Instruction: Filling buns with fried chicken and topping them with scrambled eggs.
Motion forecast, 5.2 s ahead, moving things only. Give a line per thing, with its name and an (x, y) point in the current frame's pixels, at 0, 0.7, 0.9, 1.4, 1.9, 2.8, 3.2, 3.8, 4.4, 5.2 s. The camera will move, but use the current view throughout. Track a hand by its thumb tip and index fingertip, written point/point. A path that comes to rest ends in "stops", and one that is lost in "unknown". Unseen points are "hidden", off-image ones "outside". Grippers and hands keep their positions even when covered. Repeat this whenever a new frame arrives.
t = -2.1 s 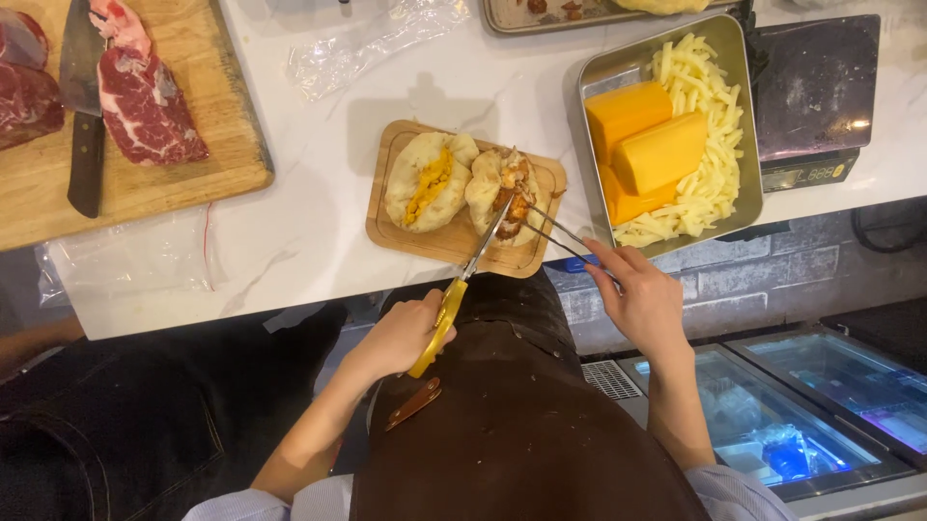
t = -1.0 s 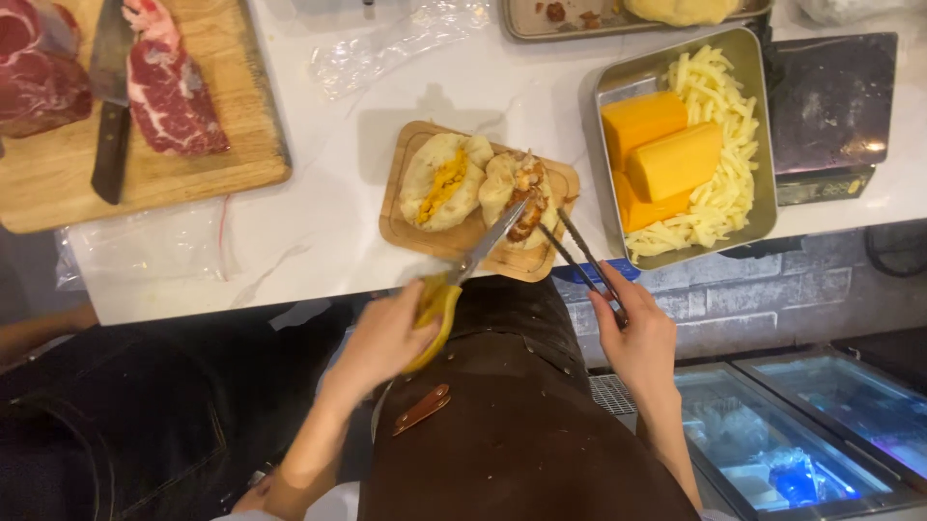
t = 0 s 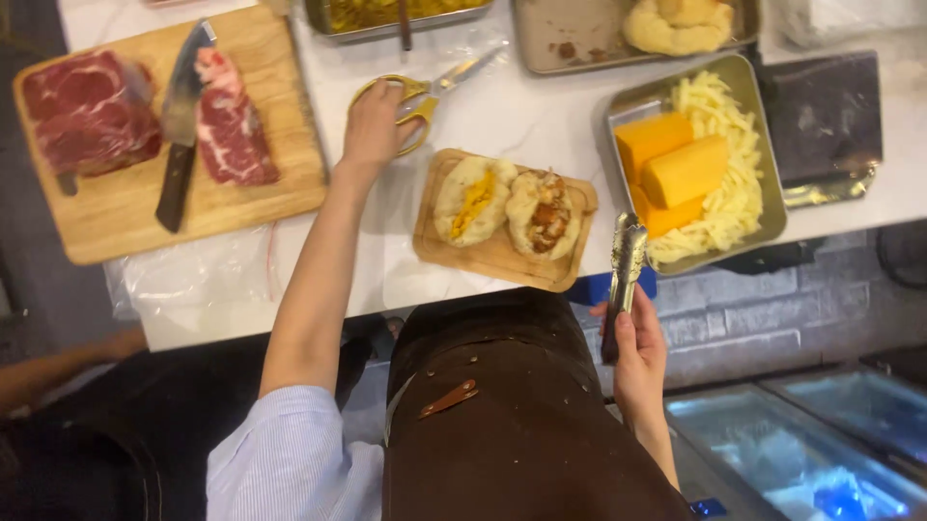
gold-handled scissors: (422, 95) (451, 83) stops
metal tongs: (623, 282) (545, 267) (455, 245) (387, 177) (419, 258) (473, 176) (488, 172) (496, 173) (501, 175) (510, 173)
bun filled with fried chicken: (543, 214) (543, 214) (543, 214) (543, 214) (534, 178) (546, 168) (545, 172) stops
bun filled with cheese: (472, 200) (472, 200) (472, 200) (472, 200) (482, 214) (518, 220) stops
left hand: (419, 123)/(404, 95) (516, 311)/(512, 283) (439, 288)/(433, 268) (413, 218)/(408, 222) (440, 287)/(438, 289) (447, 196)/(439, 176) (465, 188)/(463, 161) (460, 194)/(458, 167) (470, 199)/(464, 173) (473, 204)/(474, 171)
right hand: (619, 313)/(623, 281) (535, 301)/(541, 268) (577, 287)/(606, 268) (576, 277)/(596, 259) (579, 217)/(605, 187) (562, 210)/(602, 143) (553, 202)/(591, 136) (547, 216)/(581, 142) stops

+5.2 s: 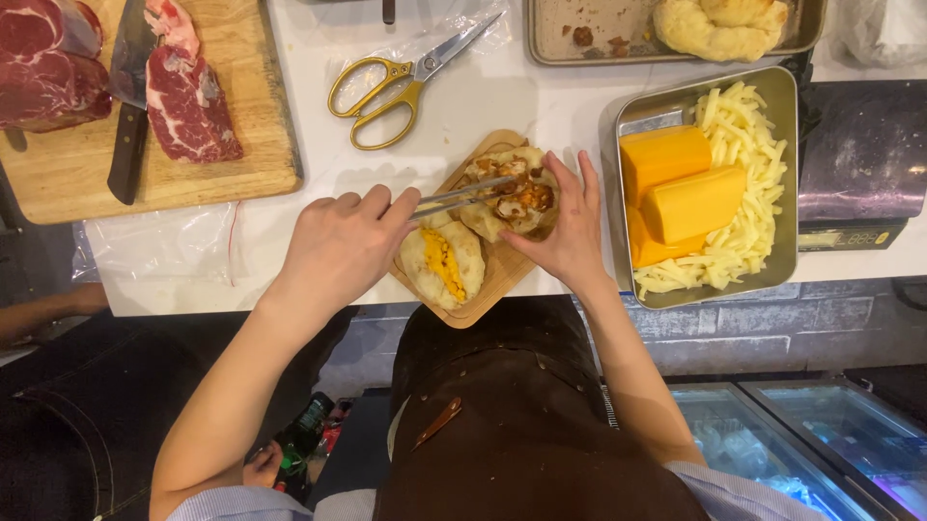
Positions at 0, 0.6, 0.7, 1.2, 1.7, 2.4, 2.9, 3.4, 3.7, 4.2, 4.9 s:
metal tongs: (452, 200) (466, 216) (474, 209) (475, 206) (456, 178) (458, 192) (434, 198) (458, 199) (492, 220) (483, 214) (457, 226)
left hand: (408, 232)/(410, 196) (436, 237)/(439, 206) (443, 229)/(443, 200) (436, 226)/(437, 198) (427, 208)/(417, 186) (436, 209)/(420, 205) (412, 215)/(401, 213) (423, 227)/(413, 213) (462, 244)/(460, 215) (447, 235)/(445, 207) (420, 247)/(421, 222)

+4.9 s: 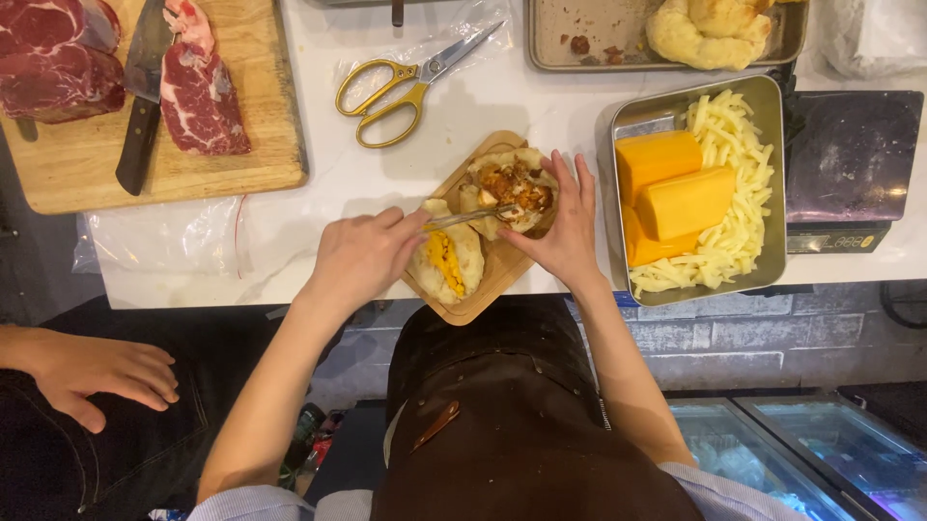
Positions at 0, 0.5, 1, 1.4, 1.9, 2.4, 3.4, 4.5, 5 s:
metal tongs: (456, 220) (463, 214) (482, 226) (488, 217) (483, 231) (488, 222) (482, 223) (427, 204) (437, 205)
left hand: (420, 239)/(422, 215) (428, 233)/(425, 213) (445, 244)/(447, 220) (462, 233)/(456, 215) (456, 250)/(454, 229) (456, 242)/(464, 213) (451, 245)/(445, 222) (397, 213)/(401, 194) (410, 223)/(408, 196)

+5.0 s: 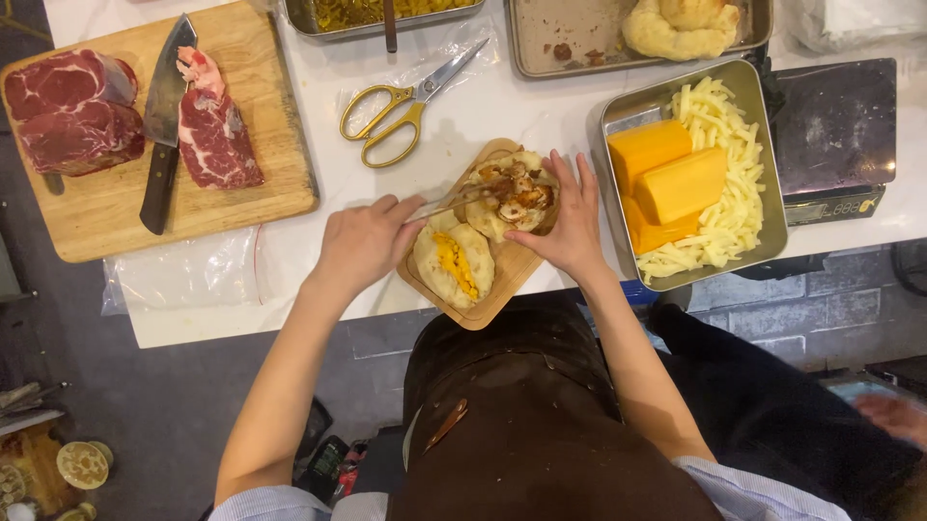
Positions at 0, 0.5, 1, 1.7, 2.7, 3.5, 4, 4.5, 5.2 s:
metal tongs: (446, 205) (457, 208) (444, 229) (317, 493) outside outside outside outside (236, 472)
bun filled with fried chicken: (511, 194) (514, 193) (873, 438) stops
green pan with scrambled eggs: hidden hidden hidden hidden hidden outside outside (109, 506) outside
left hand: (421, 225)/(418, 200) (428, 233)/(426, 208) (427, 282)/(430, 256) (358, 495)/(339, 471) outside outside outside outside (198, 470)/(210, 444)
right hand: (509, 236)/(556, 153) (512, 235)/(560, 151) (589, 262)/(584, 276) (356, 441)/(329, 469) (169, 450)/(176, 462) outside outside outside outside

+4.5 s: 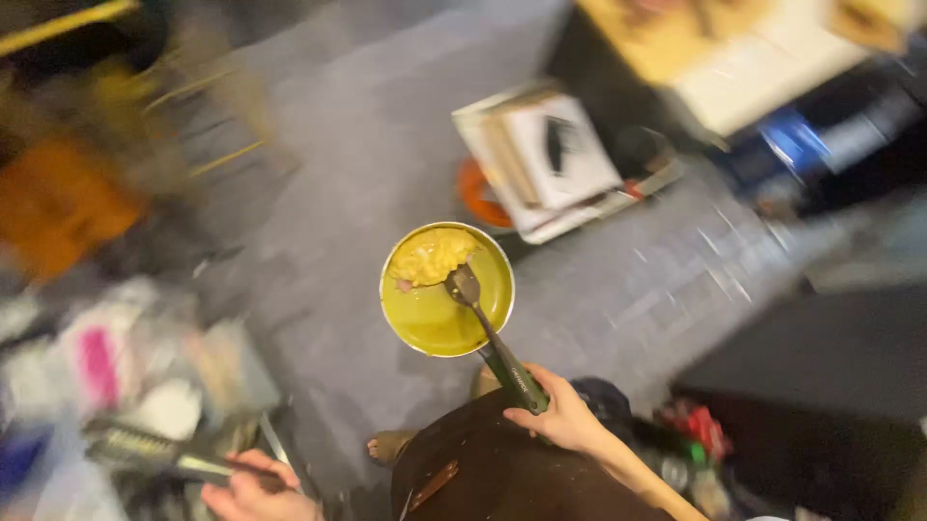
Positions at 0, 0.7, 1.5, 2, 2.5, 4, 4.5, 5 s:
metal tongs: (181, 460) (569, 294) outside outside outside stops
green pan with scrambled eggs: (446, 289) (591, 488) outside outside outside outside outside outside
dark silicone spatula: (490, 333) (529, 499) outside outside outside (924, 435) (865, 426) (870, 405)
left hand: (235, 473)/(235, 464) (538, 286)/(543, 275) (925, 275)/outside outside outside (920, 453)/(878, 434) (856, 432)/(848, 432) (868, 406)/(863, 406)
right hand: (502, 418)/(504, 375) (458, 463)/(463, 476) outside outside outside outside outside outside

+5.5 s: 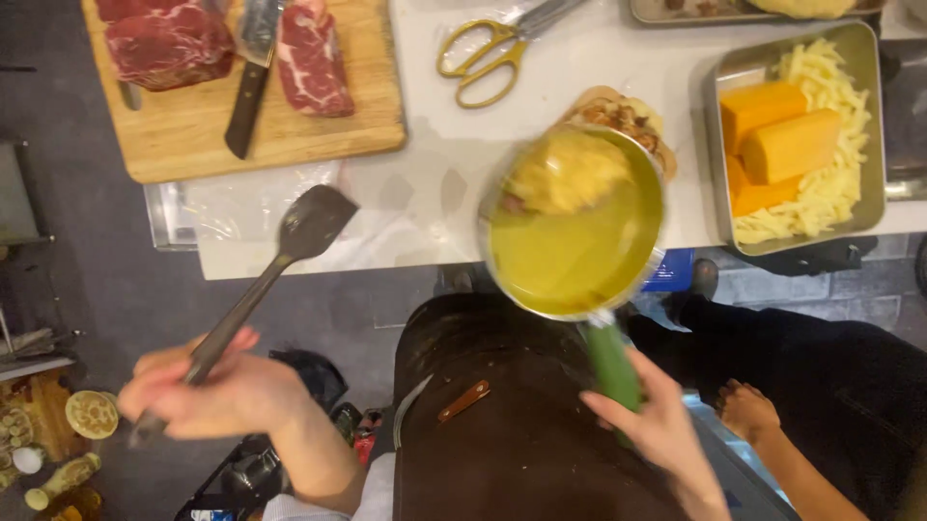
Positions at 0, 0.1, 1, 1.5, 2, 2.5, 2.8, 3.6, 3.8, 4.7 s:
bun filled with fried chicken: (620, 122) (620, 122) (620, 122) (620, 122) (620, 122) (625, 131) (641, 126) (667, 128) (651, 149) (648, 148)
green pan with scrambled eggs: (574, 221) (485, 190) (402, 215) (427, 203) (440, 199) stops
dark silicone spatula: (249, 301) (199, 351) (179, 461) (263, 255) (364, 219) (385, 221) stops
left hand: (149, 394)/(183, 366) (106, 456)/(153, 422) outside/(160, 513) (242, 256)/(260, 255) (332, 235)/(346, 257) (458, 424)/(468, 405) (554, 387)/(557, 376) (521, 305)/(522, 293) (539, 296)/(540, 282) (548, 317)/(550, 304)
right hand: (585, 401)/(597, 350) (496, 362)/(509, 319) (371, 339)/(383, 321) (375, 317)/(385, 302) (496, 314)/(510, 298) (627, 183)/(644, 67) (627, 179)/(668, 75) (651, 160)/(740, 83) (640, 177)/(721, 100) (610, 173)/(731, 102)

